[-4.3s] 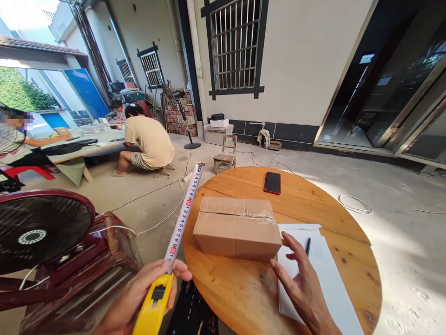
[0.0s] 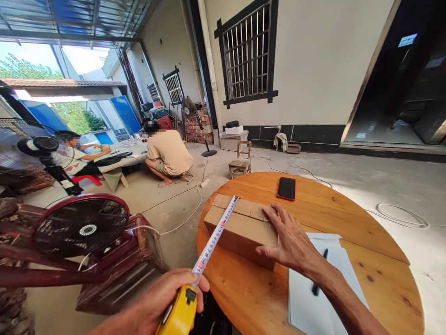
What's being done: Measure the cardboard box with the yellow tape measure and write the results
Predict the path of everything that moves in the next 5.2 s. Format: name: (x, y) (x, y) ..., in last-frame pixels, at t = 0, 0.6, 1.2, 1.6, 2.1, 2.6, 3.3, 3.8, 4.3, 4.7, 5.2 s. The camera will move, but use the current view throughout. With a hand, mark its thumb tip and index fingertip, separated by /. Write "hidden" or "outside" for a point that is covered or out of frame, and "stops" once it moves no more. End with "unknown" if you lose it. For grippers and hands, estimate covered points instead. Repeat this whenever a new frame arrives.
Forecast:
yellow tape measure: (180, 311) (167, 307) (191, 299) (192, 296) (190, 299) (189, 253) hidden hidden (293, 297) (294, 298) (290, 295)
brown cardboard box: (242, 230) (245, 236) (235, 212) stops
black pen: (320, 271) (320, 271) (320, 271) (320, 271) (320, 271) (320, 271) (320, 271) (334, 272) outside (404, 272) (366, 261)
left hand: (198, 275)/(206, 289) (188, 266)/(198, 281) (208, 265)/(216, 280) (212, 263)/(218, 279) (209, 261)/(215, 275) (198, 226)/(203, 227) unknown
right hand: (259, 246)/(263, 210) (266, 207)/(260, 213) (279, 225)/(279, 214) (290, 235)/(288, 220) (293, 238)/(290, 224) (283, 246)/(283, 232) (316, 231)/(309, 226) (338, 275)/(334, 276) (434, 279)/(393, 268) (379, 269)/(361, 272) (338, 254)/(332, 260)

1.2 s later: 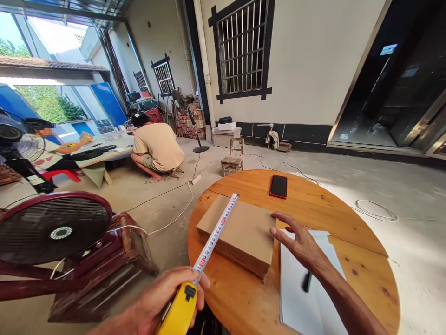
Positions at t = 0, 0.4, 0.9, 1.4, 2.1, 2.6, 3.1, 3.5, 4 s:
yellow tape measure: (180, 309) (182, 306) (180, 310) (179, 258) hidden hidden (287, 298) (288, 299) (284, 296)
black pen: (308, 277) (308, 277) (308, 277) (308, 277) (308, 277) (324, 271) outside (390, 271) (358, 261)
left hand: (200, 270)/(209, 285) (204, 268)/(211, 284) (201, 266)/(207, 280) (190, 228)/(195, 228) unknown
right hand: (275, 225)/(273, 214) (285, 236)/(283, 220) (288, 239)/(284, 224) (277, 247)/(277, 232) (310, 231)/(303, 225) (328, 272)/(325, 273) (418, 276)/(381, 265) (368, 267)/(350, 270) (330, 253)/(324, 259)

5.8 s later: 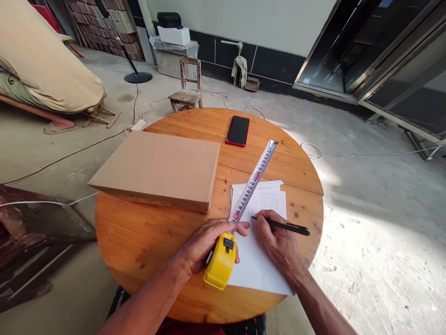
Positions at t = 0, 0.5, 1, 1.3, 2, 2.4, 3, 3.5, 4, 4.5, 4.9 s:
black pen: (282, 225) (285, 225) (282, 225) (285, 225) (289, 224) (287, 224) (284, 224) (284, 223) (288, 223) (287, 224) (294, 224)
right hand: (261, 217)/(257, 220) (263, 216)/(259, 218) (262, 217)/(257, 219) (263, 217)/(258, 219) (267, 216)/(263, 219) (265, 216)/(261, 219) (263, 215)/(259, 217) (263, 216)/(259, 219) (266, 216)/(262, 218) (266, 215)/(261, 218) (271, 216)/(267, 218)

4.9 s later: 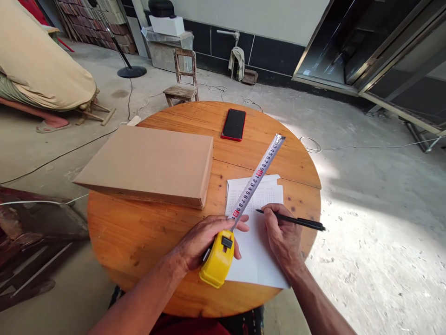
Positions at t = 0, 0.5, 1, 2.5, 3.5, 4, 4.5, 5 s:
yellow tape measure: (217, 258) (219, 258) (218, 258) (216, 257) outside outside (69, 228) (53, 276)
brown cardboard box: (151, 166) (151, 166) (151, 166) (151, 166) (151, 166) (151, 166) (155, 177) (148, 203)
black pen: (291, 219) (286, 216) (284, 216) (266, 219) stops
left hand: (235, 220)/(249, 227) (235, 220)/(250, 227) (235, 220)/(249, 227) (231, 228)/(245, 229) outside (4, 310)/(62, 277) (37, 199)/(70, 183) (52, 234)/(70, 230)
right hand: (267, 210)/(263, 213) (264, 209)/(260, 214) (264, 210)/(260, 214) (299, 250)/(292, 230) outside/(261, 312) (234, 327)/(243, 277) (183, 176)/(200, 162) (197, 244)/(208, 210)

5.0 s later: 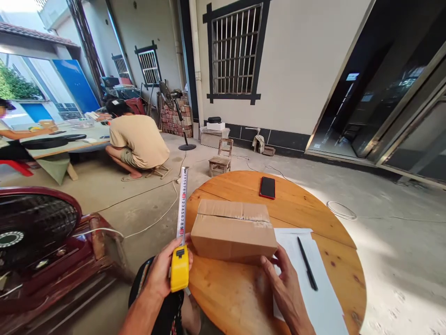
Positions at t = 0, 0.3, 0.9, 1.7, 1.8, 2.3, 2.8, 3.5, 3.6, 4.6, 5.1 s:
yellow tape measure: (180, 268) (177, 271) (151, 254) (166, 228) (165, 228) (166, 227) (145, 265) (165, 314) (167, 315) (178, 327) (180, 330)
left hand: (184, 240)/(189, 240) (181, 241)/(188, 238) (183, 225)/(189, 229) (191, 215)/(198, 215) (189, 221)/(195, 222) (193, 224)/(190, 235) (181, 236)/(187, 251) (190, 270)/(198, 287) (192, 273)/(199, 290) (198, 284)/(206, 300) (202, 288)/(209, 306)
right hand: (266, 259)/(266, 241) (271, 261)/(276, 241) (294, 263)/(295, 239) (277, 252)/(276, 230) (275, 251)/(274, 230) (276, 252)/(277, 229) (261, 256)/(266, 207) (252, 252)/(256, 209) (252, 250)/(257, 209) (251, 250)/(256, 209) (253, 253)/(257, 210)

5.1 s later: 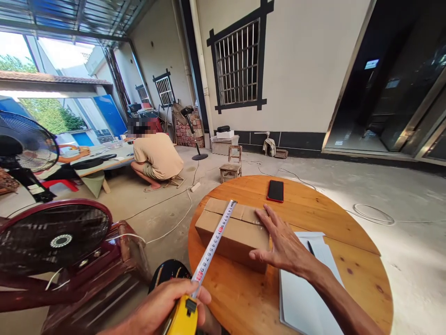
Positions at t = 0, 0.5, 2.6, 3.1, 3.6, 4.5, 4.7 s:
yellow tape measure: (183, 316) (175, 318) (221, 269) (224, 291) (260, 307) (279, 299) (278, 298)
brown cardboard box: (233, 234) (236, 248) (240, 223) (238, 219) stops
black pen: (311, 250) (311, 250) (311, 250) (311, 250) (311, 250) (323, 260) (329, 255)
left hand: (203, 282)/(210, 299) (193, 277)/(203, 293) (218, 239)/(227, 249) (224, 258)/(235, 270) (265, 266)/(278, 282) (285, 267)/(298, 282) (283, 267)/(296, 282)
right hand: (252, 253)/(257, 211) (263, 216)/(259, 215) (259, 229)/(262, 220) unknown

